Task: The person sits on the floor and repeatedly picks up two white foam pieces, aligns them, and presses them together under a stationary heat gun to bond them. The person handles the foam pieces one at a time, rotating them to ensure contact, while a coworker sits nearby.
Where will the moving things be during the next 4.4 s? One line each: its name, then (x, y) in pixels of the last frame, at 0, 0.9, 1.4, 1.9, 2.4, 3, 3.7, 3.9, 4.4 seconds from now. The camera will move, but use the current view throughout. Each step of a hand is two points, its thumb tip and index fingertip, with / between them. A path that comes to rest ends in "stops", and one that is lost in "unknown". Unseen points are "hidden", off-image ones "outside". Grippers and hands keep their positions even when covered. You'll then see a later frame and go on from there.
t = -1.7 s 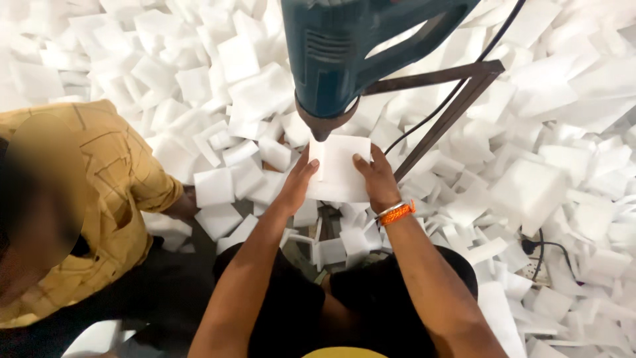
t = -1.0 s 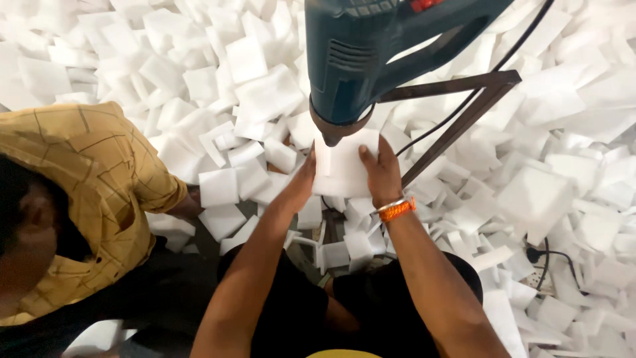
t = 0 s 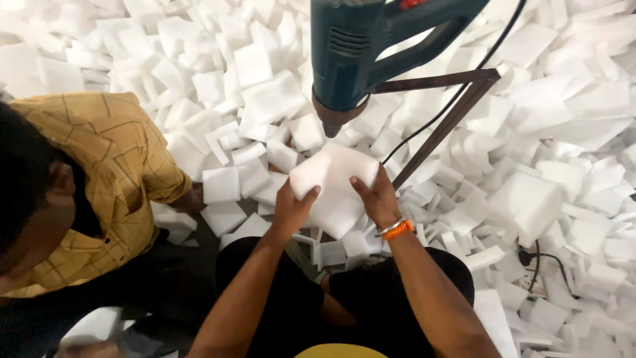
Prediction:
white foam square: hidden hidden hidden hidden hidden (304, 213) (305, 220) (301, 220) (291, 195)
white foam square: hidden hidden hidden hidden hidden hidden (434, 212) (435, 226) (451, 221)
left hand: (319, 189)/(311, 174) (186, 250)/(165, 225) (313, 227)/(304, 205) (273, 192)/(274, 175) (274, 204)/(283, 190) (283, 224)/(282, 211) (301, 229)/(278, 203) (305, 227)/(285, 204) (276, 196)/(283, 191)
right hand: (352, 178)/(361, 161) (342, 214)/(341, 213) (356, 240)/(361, 233) (344, 248)/(349, 235) (338, 252)/(341, 239) (414, 185)/(421, 174) (461, 204)/(466, 189) (459, 228)/(465, 213) (492, 215)/(479, 206)

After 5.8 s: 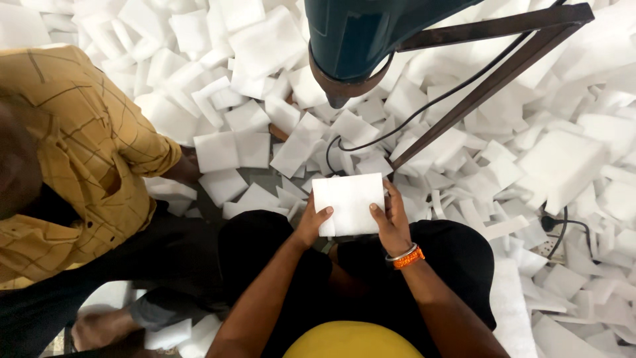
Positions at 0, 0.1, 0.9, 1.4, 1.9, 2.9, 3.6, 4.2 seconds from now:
white foam square: (323, 207) (323, 207) (321, 154) (322, 130) (328, 201) (324, 197) (325, 124) (318, 155)
white foam square: (356, 204) (356, 204) (361, 150) (357, 128) (359, 200) (358, 201) (359, 123) (351, 155)
left hand: (333, 207)/(326, 183) (333, 207)/(325, 183) (314, 146)/(322, 136) (308, 96)/(324, 80) (323, 193)/(323, 166) (339, 226)/(310, 172) (313, 98)/(309, 74) (319, 161)/(311, 132)
right hand: (372, 205)/(383, 182) (371, 206)/(383, 182) (386, 140)/(379, 121) (388, 97)/(392, 77) (379, 187)/(386, 168) (406, 184)/(389, 165) (389, 77)/(387, 67) (368, 139)/(368, 131)

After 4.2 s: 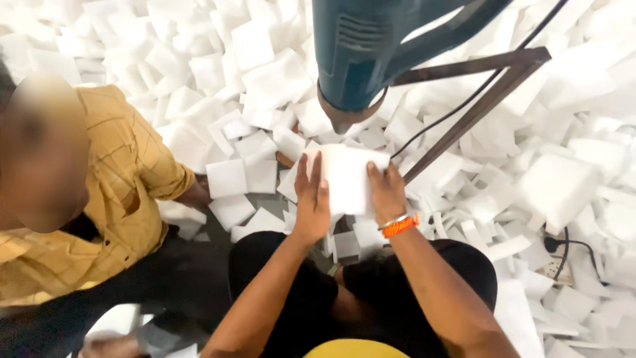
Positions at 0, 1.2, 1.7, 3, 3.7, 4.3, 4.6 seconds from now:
white foam square: (323, 179) (322, 171) (317, 130) (338, 209) (342, 216) (336, 201) (336, 191)
white foam square: (354, 179) (350, 166) (348, 138) (343, 210) (345, 218) (352, 215) (353, 205)
left hand: (324, 185)/(317, 159) (320, 175)/(309, 156) (310, 116)/(309, 102) (298, 209)/(288, 203) (330, 230)/(321, 205) (324, 219)/(304, 198) (329, 207)/(318, 194)
right hand: (369, 164)/(369, 157) (364, 193)/(369, 168) (359, 140)/(368, 120) (357, 246)/(371, 218) (346, 249)/(343, 231) (361, 229)/(366, 223) (364, 215)/(371, 205)

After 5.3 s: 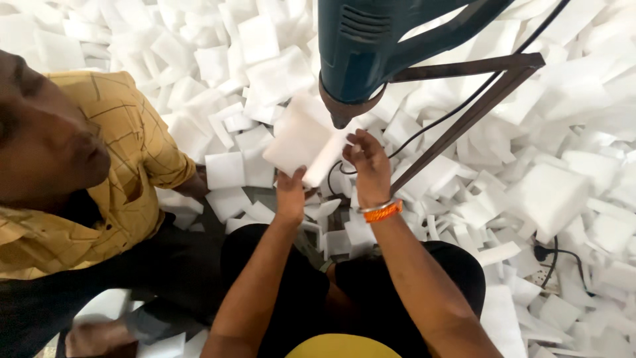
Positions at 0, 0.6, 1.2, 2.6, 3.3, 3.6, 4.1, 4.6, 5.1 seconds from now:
white foam square: (303, 142) (294, 210) hidden hidden hidden hidden hidden hidden hidden
white foam square: (306, 144) (298, 209) hidden hidden hidden hidden hidden hidden hidden
white foam square: hidden hidden hidden hidden (343, 250) (346, 232) (350, 219) (353, 219) (360, 211)
white foam square: (286, 141) (286, 141) (286, 141) (286, 141) (286, 141) (286, 141) (290, 152) (293, 163) (297, 176)
left hand: (302, 170)/(296, 161) (279, 228)/(283, 220) (122, 328)/(131, 278) (302, 232)/(295, 218) (339, 249)/(341, 231) (329, 243)/(326, 228) (287, 166)/(281, 147) (281, 165)/(275, 152) (293, 195)/(270, 173)
right hand: (353, 147)/(356, 132) (345, 199)/(341, 187) (346, 219)/(343, 214) (471, 186)/(478, 183) (365, 269)/(363, 245) (357, 235)/(361, 217) (360, 224)/(367, 209) (362, 225)/(368, 209) (370, 216)/(381, 194)

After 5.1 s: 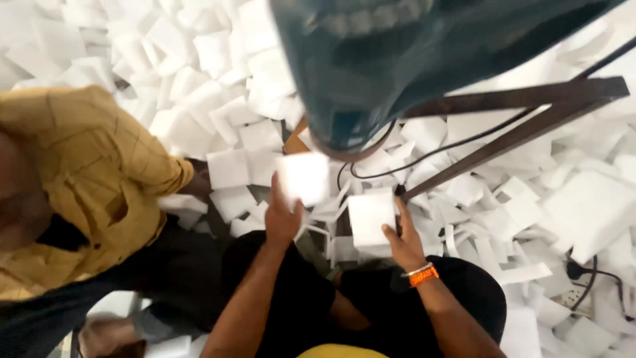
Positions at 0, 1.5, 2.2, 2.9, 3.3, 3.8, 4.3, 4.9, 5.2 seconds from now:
white foam square: (373, 219) (369, 232) (365, 174) (362, 217) (367, 250) (363, 242) (372, 219) (369, 165) (369, 161)
white foam square: (304, 179) (337, 228) (334, 153) (325, 213) (333, 247) (335, 230) (336, 215) (337, 156) (338, 154)
left hand: (299, 200)/(275, 175) (345, 235)/(336, 198) (318, 122)/(350, 119) (318, 206)/(339, 184) (331, 241)/(331, 211) (347, 271)/(317, 206) (334, 214)/(326, 182) (325, 123)/(323, 100) (320, 129)/(321, 100)
right hand: (383, 226)/(398, 200) (385, 244)/(403, 213) (395, 143)/(405, 108) (383, 223)/(407, 190) (386, 254)/(406, 222) (403, 233)/(403, 203) (386, 214)/(400, 180) (400, 120)/(396, 106) (398, 115)/(391, 102)

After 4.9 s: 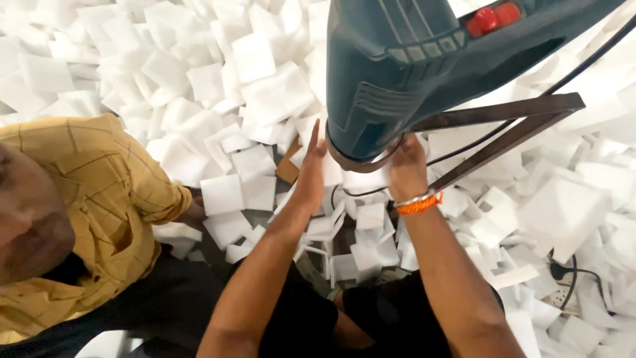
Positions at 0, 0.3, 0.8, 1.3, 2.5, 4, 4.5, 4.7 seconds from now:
white foam square: (365, 177) (365, 174) (361, 211) (368, 245) (350, 194) (355, 158) (354, 162) (350, 168)
white foam square: (333, 171) (334, 169) (328, 209) (334, 244) (319, 186) (326, 156) (325, 162) (319, 171)
left hand: (322, 141)/(318, 120) (320, 146)/(317, 121) (325, 220)/(316, 187) (345, 271)/(327, 219) (316, 184)/(318, 155) (317, 142)/(320, 147) (317, 162)/(318, 150) (316, 188)/(320, 182)
right hand: (389, 135)/(385, 123) (388, 131)/(381, 120) (375, 197)/(389, 173) (384, 227)/(384, 210) (372, 175)/(377, 163) (389, 137)/(381, 142) (385, 137)/(375, 141) (378, 160)/(369, 167)

